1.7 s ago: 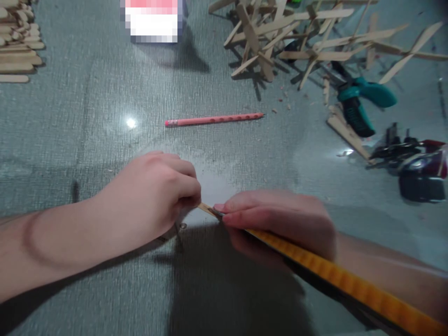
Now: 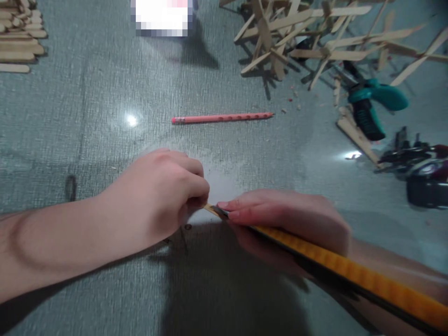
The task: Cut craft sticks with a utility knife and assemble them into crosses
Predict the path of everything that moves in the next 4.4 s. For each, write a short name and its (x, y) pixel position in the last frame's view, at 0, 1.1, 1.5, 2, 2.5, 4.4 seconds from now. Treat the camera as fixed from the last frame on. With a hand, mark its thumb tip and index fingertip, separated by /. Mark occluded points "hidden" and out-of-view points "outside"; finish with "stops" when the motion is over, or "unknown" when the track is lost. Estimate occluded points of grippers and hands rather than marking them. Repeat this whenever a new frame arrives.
yellow and black utility knife: (333, 266) (333, 272) (336, 270) (329, 279) (335, 267) (332, 273)

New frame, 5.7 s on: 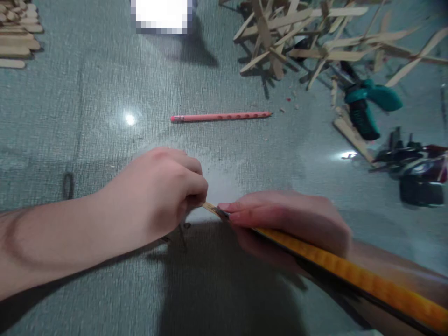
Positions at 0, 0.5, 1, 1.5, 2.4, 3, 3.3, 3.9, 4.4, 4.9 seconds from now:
yellow and black utility knife: (333, 265) (327, 273) (332, 269) (332, 268) (333, 268) (332, 265) (331, 264) (322, 278) (334, 263) (335, 263)

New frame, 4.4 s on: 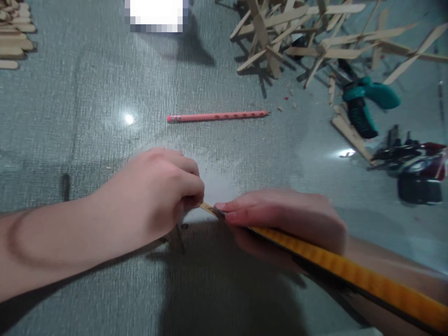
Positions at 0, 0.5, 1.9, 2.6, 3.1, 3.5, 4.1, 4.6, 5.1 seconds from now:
yellow and black utility knife: (330, 263) (332, 263) (345, 145) (375, 187) (405, 228) (405, 228) (405, 228) (305, 148) hidden
wooden craft stick cross: (205, 206) (205, 206) (210, 200) (207, 207) (185, 213) (191, 215) (197, 232) (182, 184) (168, 161)
left hand: (182, 190)/(195, 211) (181, 190)/(194, 211) (185, 188)/(202, 193) (205, 232)/(202, 225) (184, 226)/(187, 222) (190, 230)/(192, 223) (197, 236)/(196, 229) (191, 207)/(184, 193) (186, 192)/(173, 156)
right hand: (231, 222)/(228, 233) (228, 222)/(225, 230) (261, 151)/(272, 141) (272, 162)/(282, 155) (190, 221)/(191, 192) (190, 230)/(194, 192) (193, 255)/(207, 223) (285, 150)/(291, 136) unknown

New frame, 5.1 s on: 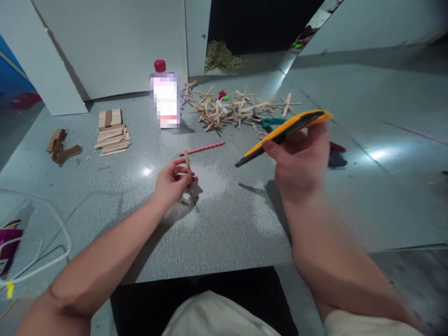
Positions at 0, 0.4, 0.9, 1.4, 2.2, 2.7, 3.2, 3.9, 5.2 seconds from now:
yellow and black utility knife: (287, 131) (274, 149) (248, 175) (237, 185) (232, 185) (239, 184) (226, 191) (229, 193) (213, 154)
wooden craft stick cross: (188, 165) (189, 165) (190, 168) (192, 165) (192, 165) (192, 163) (192, 166) (189, 178) (194, 163)
left hand: (197, 174)/(190, 164) (195, 173)/(193, 162) (197, 173)/(197, 166) (200, 176)/(198, 168) (200, 176)/(200, 163) (197, 174)/(195, 163) (195, 172)/(190, 162) (191, 173)/(187, 162) (192, 153)/(192, 150)
right hand: (262, 141)/(287, 127) (258, 143)/(268, 142) (228, 174)/(239, 169) (220, 185)/(232, 181) (217, 186)/(227, 183) (222, 183)/(229, 177) (215, 189)/(214, 185) (216, 190)/(216, 188) (202, 159)/(199, 151)

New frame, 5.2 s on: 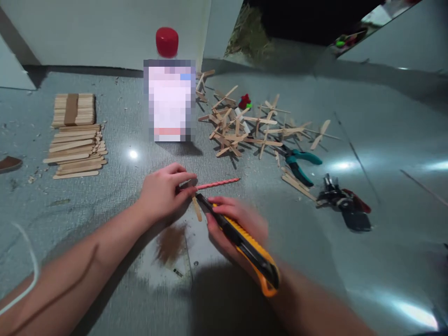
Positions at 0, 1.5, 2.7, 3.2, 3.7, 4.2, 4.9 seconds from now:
yellow and black utility knife: (239, 241) (278, 224) (254, 253) (249, 256) stops
wooden craft stick cross: (195, 204) (197, 215) (201, 217) stops
pink pencil: (209, 186) (207, 195) stops
left hand: (195, 189)/(195, 181) (195, 202)/(197, 205) (197, 205)/(198, 211) stops
right hand: (212, 217)/(213, 214) (234, 209)/(219, 204) (211, 223)/(208, 225) (209, 224)/(205, 230) (215, 230)/(208, 235) (206, 227)/(206, 236) (211, 226)/(205, 232)

